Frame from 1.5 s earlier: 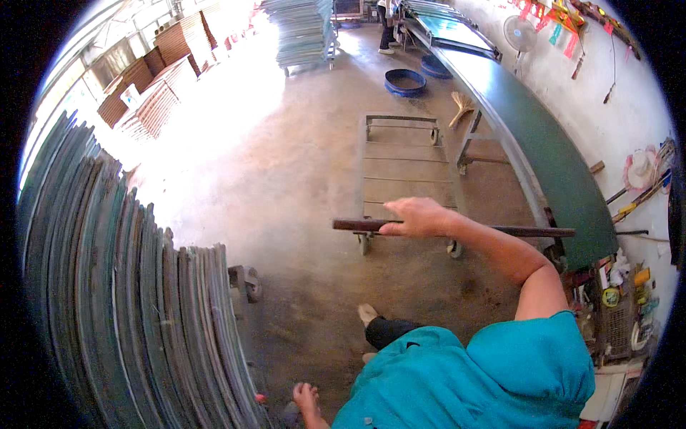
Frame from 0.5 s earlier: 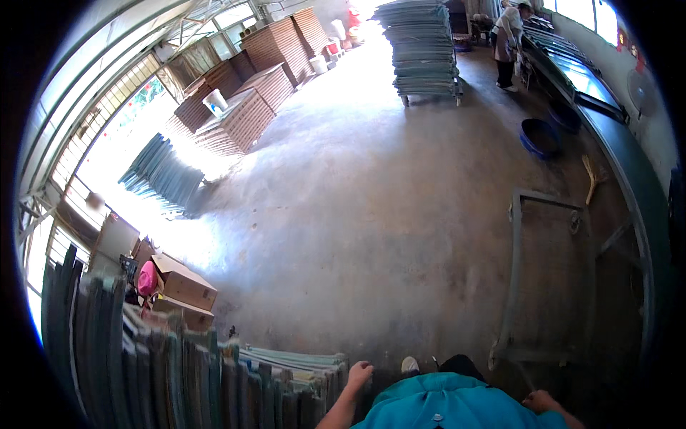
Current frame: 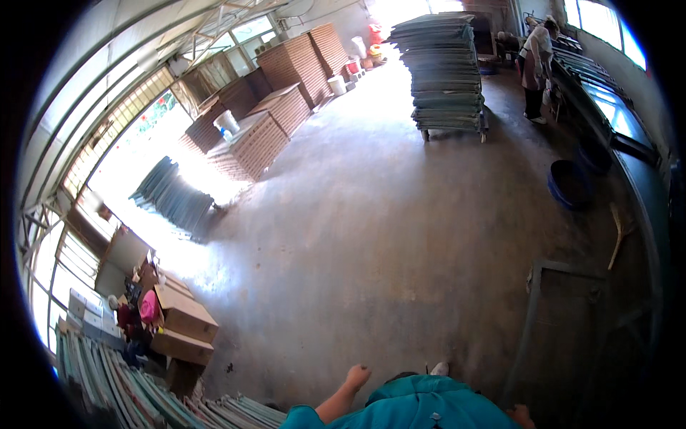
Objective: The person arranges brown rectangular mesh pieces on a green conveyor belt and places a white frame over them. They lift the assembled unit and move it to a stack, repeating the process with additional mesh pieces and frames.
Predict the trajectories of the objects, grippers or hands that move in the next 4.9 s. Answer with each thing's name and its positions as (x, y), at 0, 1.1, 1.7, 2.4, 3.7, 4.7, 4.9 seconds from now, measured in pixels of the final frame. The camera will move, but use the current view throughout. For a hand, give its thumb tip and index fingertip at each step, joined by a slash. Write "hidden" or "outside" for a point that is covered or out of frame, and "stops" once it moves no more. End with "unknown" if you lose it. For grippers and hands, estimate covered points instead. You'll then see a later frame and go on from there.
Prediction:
left hand: (370, 371)/(367, 371) (503, 178)/(500, 180) (546, 159)/(544, 161) (574, 150)/(571, 153) (561, 137)/(559, 140) (573, 140)/(573, 142) (569, 143)/(569, 145)
right hand: (507, 411)/(513, 407) (559, 272)/(555, 276) (598, 221)/(597, 228) (628, 201)/(627, 201) (644, 185)/(646, 191) (630, 196)/(628, 199) (630, 188)/(629, 187)

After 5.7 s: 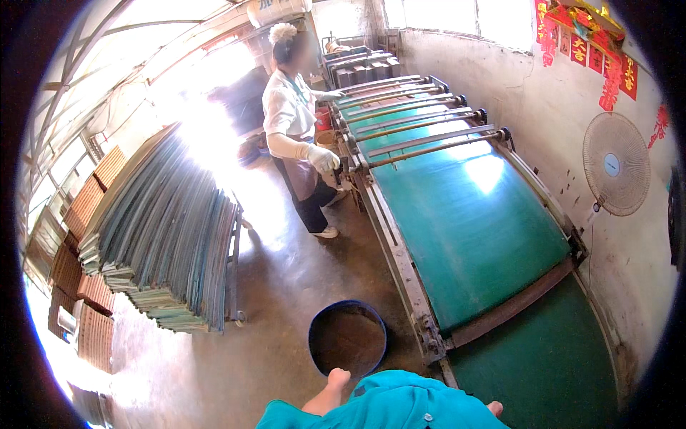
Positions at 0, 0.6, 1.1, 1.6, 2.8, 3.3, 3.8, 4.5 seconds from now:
right hand: (494, 401)/(491, 403) (485, 403)/(483, 404) stops

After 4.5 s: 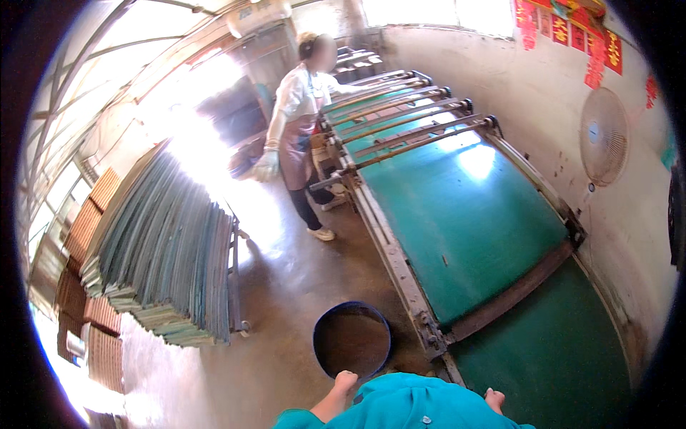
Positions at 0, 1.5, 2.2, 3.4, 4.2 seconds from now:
left hand: (355, 376)/(356, 380) (355, 378)/(356, 381) (349, 377)/(341, 369) (319, 363)/(319, 360) (410, 251)/(407, 243)
right hand: (490, 389)/(487, 396) (489, 385)/(486, 388) (479, 396)/(478, 397) (493, 381)/(492, 382) (523, 349)/(526, 352)

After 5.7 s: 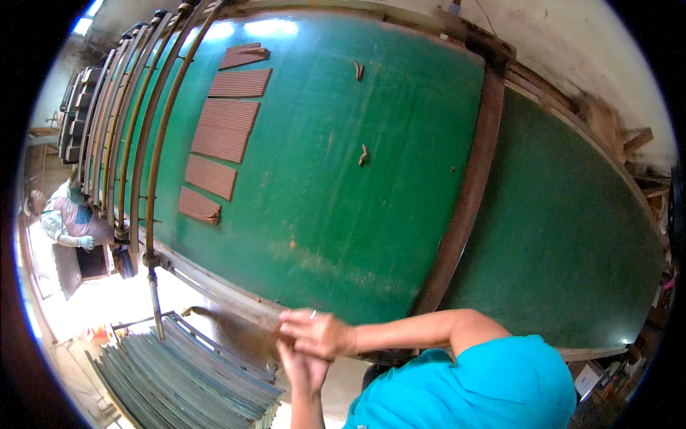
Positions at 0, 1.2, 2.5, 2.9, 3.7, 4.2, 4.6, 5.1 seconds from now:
bunch of brown ribbed rectangular pieces: (222, 134) (222, 134) (339, 190) (330, 278) (333, 305) stops
left hand: (280, 337)/(298, 318) (258, 336)/(255, 329) (302, 268)/(307, 261) (299, 316)/(323, 297) (334, 409)/(330, 403) (331, 403)/(328, 397) (346, 380)/(345, 378) (341, 389)/(339, 385)
right hand: (302, 344)/(287, 327) (445, 103)/(454, 111) (324, 151)/(348, 134) (314, 323)/(335, 300) (358, 272)/(363, 266) (398, 327)/(401, 321) (371, 345)/(362, 338) (482, 176)/(480, 173)

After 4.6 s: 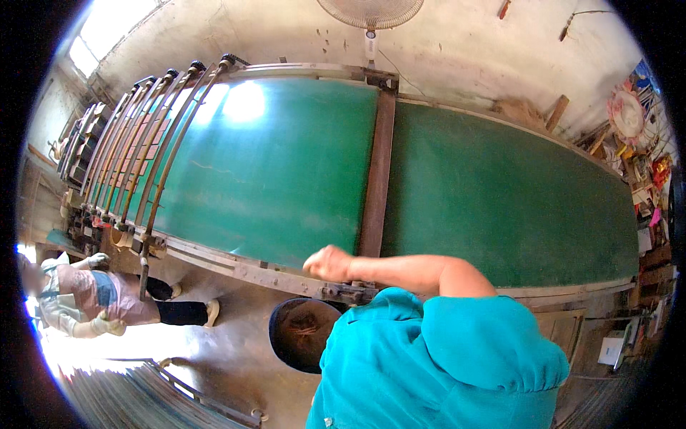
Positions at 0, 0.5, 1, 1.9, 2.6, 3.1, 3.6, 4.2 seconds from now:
left hand: (323, 388)/(323, 388) (313, 384)/(312, 384) (318, 384)/(314, 384) (360, 381)/(360, 384) (351, 379)/(354, 377) (341, 377)/(344, 376) (342, 385)/(347, 383) (341, 379)/(346, 378)
right hand: (315, 271)/(308, 269) (385, 158)/(384, 158) (370, 206)/(373, 205) (291, 353)/(285, 352) (355, 243)/(351, 243) (424, 233)/(422, 235) (408, 241)/(405, 239) (412, 243)/(409, 243)

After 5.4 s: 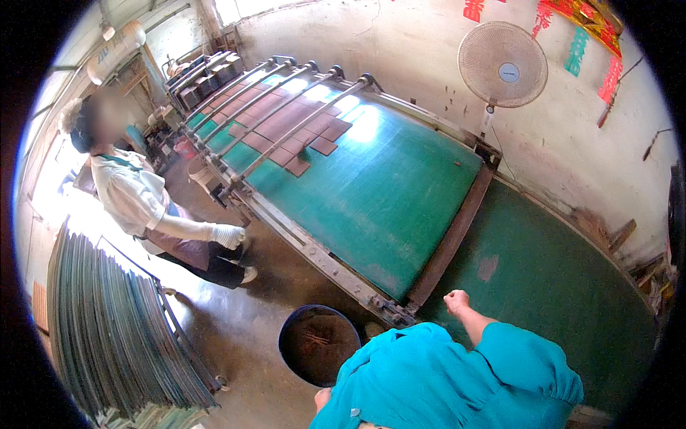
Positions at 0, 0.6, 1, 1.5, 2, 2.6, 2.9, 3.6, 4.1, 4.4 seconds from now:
bunch of small brown ribbed squares: (319, 147) (319, 147) (319, 147) (319, 147) (319, 147) (352, 145) (298, 239) hidden hidden hidden
long brown ribbed strip: (260, 145) (260, 145) (260, 145) (260, 145) (260, 145) (260, 145) (260, 145) (319, 188) (335, 212) (328, 216)
left hand: (331, 388)/(334, 391) (319, 375)/(318, 375) (305, 310)/(300, 308) (318, 264)/(314, 264) (325, 207)/(322, 215) (335, 231)/(349, 235) (296, 310)/(280, 298) (301, 350)/(297, 347) (322, 306)/(319, 301) (318, 249)/(341, 253)
right hand: (447, 298)/(447, 301) (469, 288)/(469, 290) (483, 212)/(482, 216) (479, 183)/(481, 185) (389, 142)/(389, 143) (341, 237)/(353, 231) (304, 303)/(292, 274) (358, 214)/(363, 212) (368, 247)/(374, 229) (351, 249)/(349, 247)

